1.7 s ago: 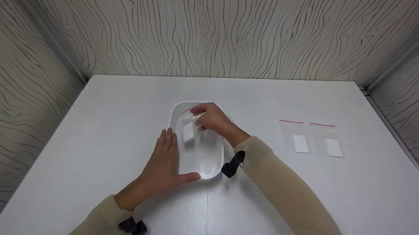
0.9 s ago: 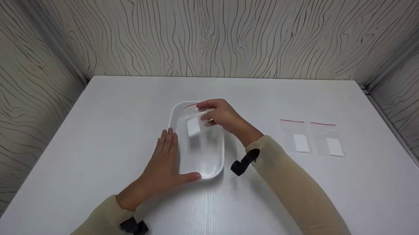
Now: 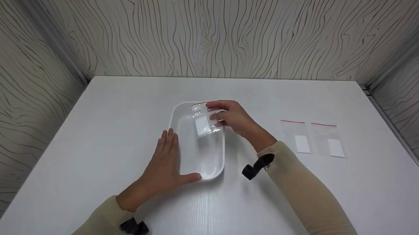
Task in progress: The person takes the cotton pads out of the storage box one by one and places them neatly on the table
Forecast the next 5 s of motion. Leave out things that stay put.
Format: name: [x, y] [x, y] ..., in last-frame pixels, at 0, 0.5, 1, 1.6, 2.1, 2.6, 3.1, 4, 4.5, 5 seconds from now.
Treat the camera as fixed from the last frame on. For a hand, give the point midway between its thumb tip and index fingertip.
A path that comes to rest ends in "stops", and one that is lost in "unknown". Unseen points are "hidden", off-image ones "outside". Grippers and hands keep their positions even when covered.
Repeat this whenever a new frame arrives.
clear zip bag with white cotton pad: [207, 119] [212, 119] [226, 117] [240, 115] [251, 117] [259, 121] [262, 125] [259, 131] stops
right hand: [214, 118] [220, 118] [234, 116] [249, 115] [260, 116] [267, 120] [270, 126] [267, 130] [267, 133] [265, 133]

